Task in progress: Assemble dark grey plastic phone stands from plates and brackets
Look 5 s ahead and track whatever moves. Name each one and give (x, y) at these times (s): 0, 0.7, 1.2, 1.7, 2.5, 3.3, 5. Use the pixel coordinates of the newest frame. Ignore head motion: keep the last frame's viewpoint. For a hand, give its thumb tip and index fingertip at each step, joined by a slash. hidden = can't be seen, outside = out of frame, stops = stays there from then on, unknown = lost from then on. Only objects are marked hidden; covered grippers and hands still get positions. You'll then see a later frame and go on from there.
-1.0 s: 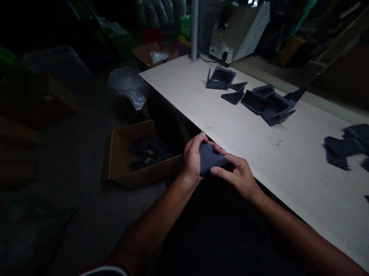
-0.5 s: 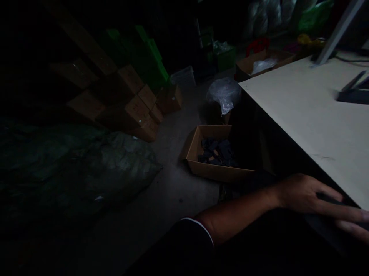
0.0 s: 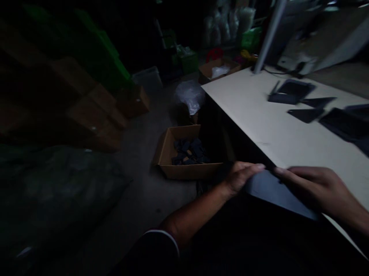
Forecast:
dark grey assembled phone stand: (277, 192) (272, 170) (269, 179) (275, 178) (271, 175) hidden hidden
left hand: (267, 169)/(260, 181) (259, 169)/(256, 173) (275, 165)/(281, 170) (270, 161)/(276, 162) (247, 158)/(258, 161) (214, 164)/(215, 162) (287, 161)/(276, 159)
right hand: (275, 175)/(279, 185) (283, 173)/(274, 180) (275, 194)/(266, 194) (285, 189)/(276, 184) (287, 164)/(277, 178) (317, 159)/(308, 164) outside

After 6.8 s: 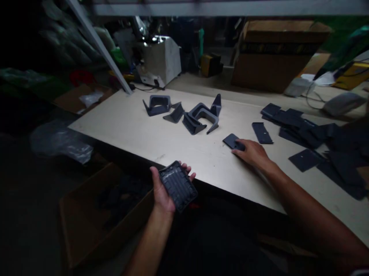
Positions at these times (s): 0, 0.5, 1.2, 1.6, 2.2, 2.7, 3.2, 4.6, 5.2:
dark grey ribbed stand bracket: (178, 186) (173, 182) (170, 180) (170, 177) (173, 181) (176, 184) (177, 182) hidden hidden
dark grey keyhole plate: (234, 143) (182, 177) (178, 178) (177, 181) (179, 190) (182, 193) (182, 192) hidden hidden
thin metal pick tool: hidden hidden hidden hidden hidden hidden hidden outside (284, 129)
left hand: (153, 166)/(178, 163) (156, 164)/(180, 161) (158, 163)/(181, 161) (161, 165)/(181, 160) (167, 162)/(172, 162) (170, 161)/(175, 168) (174, 159)/(177, 166) unknown
right hand: (232, 151)/(235, 142) (183, 193)/(181, 170) (179, 193)/(178, 173) (181, 184)/(180, 167) (178, 189)/(173, 176) (182, 196)/(178, 180) (179, 195)/(179, 180) outside (286, 115)/(280, 113)

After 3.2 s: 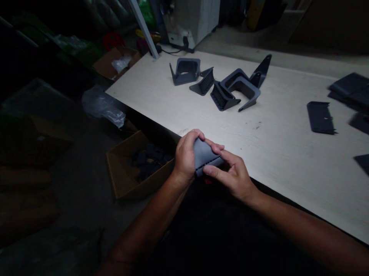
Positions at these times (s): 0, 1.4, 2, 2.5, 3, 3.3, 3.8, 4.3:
dark grey ribbed stand bracket: (204, 155) hidden hidden (205, 137) (206, 156) (207, 157) (208, 160) (201, 153)
dark grey keyhole plate: (209, 167) hidden hidden (206, 151) (206, 173) (207, 174) (208, 176) (202, 167)
thin metal pick tool: hidden hidden outside (245, 129) (220, 169) (219, 170) (218, 171) (211, 164)

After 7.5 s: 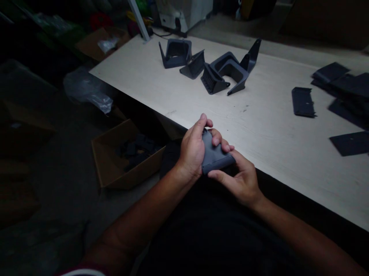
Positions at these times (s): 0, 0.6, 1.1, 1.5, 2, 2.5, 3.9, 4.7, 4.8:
dark grey ribbed stand bracket: (214, 153) (198, 149) (189, 149) (187, 144) (189, 144) (174, 125) (172, 143) (181, 149) (177, 144)
dark grey keyhole plate: (219, 165) (202, 159) (193, 158) (194, 155) (192, 149) (175, 122) (176, 151) (183, 148) (177, 142)
left hand: (210, 111)/(212, 127) (191, 110)/(196, 123) (180, 108)/(187, 122) (177, 119)/(182, 122) (179, 127)/(179, 143) (158, 122)/(163, 133) (165, 130)/(171, 129) (161, 137)/(165, 148) (154, 135)/(159, 146)
right hand: (208, 175)/(215, 153) (198, 165)/(202, 158) (190, 164)/(196, 154) (208, 146)/(205, 152) (188, 131)/(207, 146) (196, 122)/(196, 132) (186, 147)/(184, 150) (195, 126)/(194, 132) (200, 126)/(201, 129)

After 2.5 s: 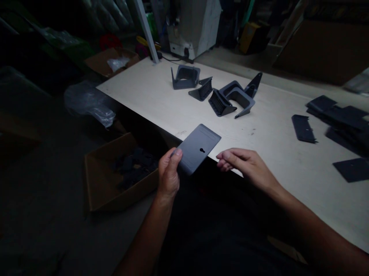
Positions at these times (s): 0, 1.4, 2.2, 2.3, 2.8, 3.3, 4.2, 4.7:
dark grey ribbed stand bracket: (195, 152) (190, 170) (202, 177) (196, 171) (207, 160) (199, 172) (190, 171) (126, 160)
dark grey keyhole plate: (197, 149) (196, 179) (203, 176) (196, 169) (204, 176) (204, 182) (194, 180) (127, 163)
left hand: (181, 150)/(183, 159) (183, 155)/(188, 154) (181, 164)/(183, 174) (173, 161)/(175, 172) (178, 158)/(194, 163) (195, 156)/(201, 159) (184, 155)/(196, 160) (113, 174)/(124, 165)
right hand: (222, 152)/(217, 159) (207, 175)/(202, 177) (217, 154)/(213, 158) (222, 154)/(219, 154) (205, 176)/(200, 175) (201, 183)/(202, 186) (186, 186)/(189, 180) (215, 156)/(215, 152)

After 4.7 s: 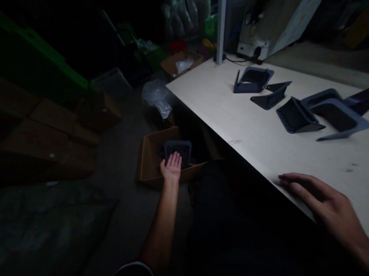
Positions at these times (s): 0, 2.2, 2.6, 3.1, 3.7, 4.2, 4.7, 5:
dark grey ribbed stand bracket: (339, 117) outside (317, 185) (251, 186) (236, 196) (259, 194) (260, 187) (260, 187)
dark grey keyhole plate: outside outside outside outside outside outside (270, 189) (266, 188)
right hand: (289, 185)/(284, 178) outside (331, 228)/(337, 222) outside outside outside (279, 218)/(282, 190) (273, 218)/(277, 191)

